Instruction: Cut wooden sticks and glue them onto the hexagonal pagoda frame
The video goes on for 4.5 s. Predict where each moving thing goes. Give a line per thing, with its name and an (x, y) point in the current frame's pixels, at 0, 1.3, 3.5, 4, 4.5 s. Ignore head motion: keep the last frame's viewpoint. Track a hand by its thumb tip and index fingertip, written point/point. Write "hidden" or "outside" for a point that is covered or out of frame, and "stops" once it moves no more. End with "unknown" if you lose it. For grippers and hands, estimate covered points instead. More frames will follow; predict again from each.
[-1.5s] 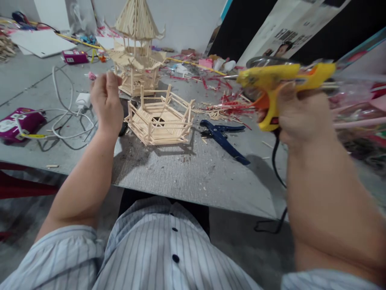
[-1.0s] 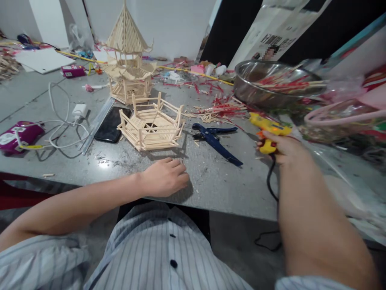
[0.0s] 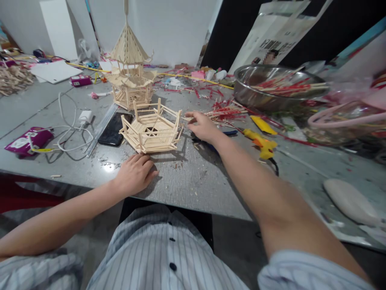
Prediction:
hexagonal wooden stick frame: (152, 129) (166, 130) stops
left hand: (157, 171)/(151, 167) (143, 144)/(145, 140) (130, 106)/(138, 113) (130, 105)/(137, 112) (125, 104)/(135, 113)
right hand: (189, 127)/(183, 118) (183, 146)/(179, 144) (220, 123)/(221, 120) (223, 126)/(222, 121) (220, 125)/(219, 120)

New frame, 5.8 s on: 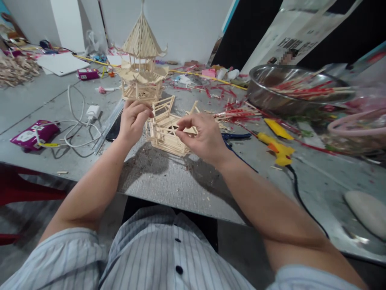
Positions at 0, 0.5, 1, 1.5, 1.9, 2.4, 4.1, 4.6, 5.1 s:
thin wooden stick: (169, 129) (164, 129) (166, 129) (168, 131) (178, 134) (178, 133) (176, 132) stops
left hand: (148, 108)/(152, 121) (152, 117)/(156, 124) (165, 137)/(161, 128) (167, 135)/(160, 131) (166, 134)/(161, 130) (166, 133)/(160, 131) (160, 137)/(163, 124) (162, 139)/(161, 128) (162, 137)/(161, 128)
right hand: (178, 132)/(176, 128) (171, 132)/(171, 129) (172, 133)/(170, 128) (171, 134)/(170, 128) (191, 143)/(188, 136) (192, 141)/(190, 136) (194, 138)/(195, 140) unknown

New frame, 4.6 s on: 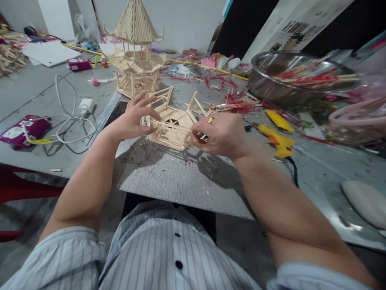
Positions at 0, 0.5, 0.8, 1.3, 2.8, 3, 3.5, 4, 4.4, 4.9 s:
left hand: (159, 133)/(158, 121) (159, 131)/(159, 122) (159, 131)/(159, 122) (159, 130)/(160, 120) (156, 124)/(155, 120) (155, 124)/(154, 119) (153, 122)/(157, 117) (149, 111)/(153, 115) (158, 123)/(156, 119) (159, 125)/(154, 122)

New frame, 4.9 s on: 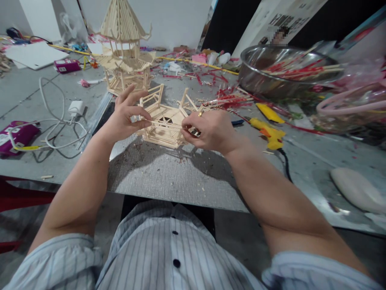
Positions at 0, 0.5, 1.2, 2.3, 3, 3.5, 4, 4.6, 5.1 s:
blue cutting pliers: (236, 123) (236, 123) (236, 123) (215, 126) (269, 97) (300, 94) (306, 91) (290, 92) (292, 97)
thin wooden stick: (166, 124) (167, 125) (187, 123) (207, 139) (202, 144) (218, 152) (230, 147) (235, 154) (244, 159)
left hand: (151, 125)/(146, 122) (149, 125)/(147, 122) (184, 131)/(187, 121) (212, 130)/(214, 138) (204, 129)/(208, 134) (216, 135)/(210, 139) (223, 136)/(208, 138) (229, 153)/(218, 153) (236, 151)/(218, 153)
right hand: (183, 130)/(182, 129) (186, 130)/(184, 127) (198, 127)/(197, 129) (215, 134)/(223, 131) (246, 112)/(257, 118) (275, 117)/(276, 104) (273, 119)/(261, 91) (264, 132)/(246, 105) (268, 124)/(241, 115)

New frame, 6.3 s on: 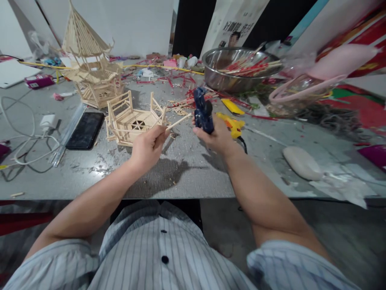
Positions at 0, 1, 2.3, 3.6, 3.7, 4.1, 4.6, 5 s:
blue cutting pliers: (203, 112) (191, 123) (190, 124) (185, 127) (185, 127) (186, 127) (186, 126) (196, 113)
thin wooden stick: (173, 125) (172, 126) (170, 128) (170, 131) (169, 130) (170, 131) (171, 131) (166, 129)
right hand: (192, 129)/(191, 119) (191, 138)/(183, 130) (188, 136)/(188, 134) (183, 137)/(180, 129) (183, 138)/(180, 130) (184, 137)/(183, 132) (184, 135)/(187, 136) (192, 127)/(192, 116)

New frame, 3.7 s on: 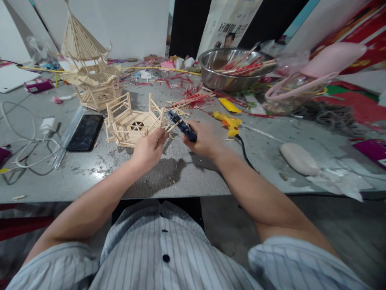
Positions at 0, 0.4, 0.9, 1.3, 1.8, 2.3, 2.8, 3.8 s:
blue cutting pliers: (183, 126) (185, 127) (185, 125) (194, 112) (185, 125) (189, 127) (175, 129) (175, 129)
thin wooden stick: (168, 130) (168, 131) (169, 131) (165, 129) (155, 124) (126, 115) (134, 130) (132, 131)
left hand: (164, 136)/(163, 144) (167, 135)/(166, 144) (165, 137)/(163, 144) (166, 130)/(165, 136) (162, 122)/(155, 129) (125, 119)/(127, 122) (135, 133)/(136, 135) (118, 137)/(119, 130)
right hand: (182, 137)/(178, 130) (183, 137)/(181, 132) (183, 135)/(186, 136) (190, 126)/(190, 116) (180, 134)/(191, 118) (183, 133)/(197, 122) (161, 132)/(159, 123) (142, 135)/(144, 137)

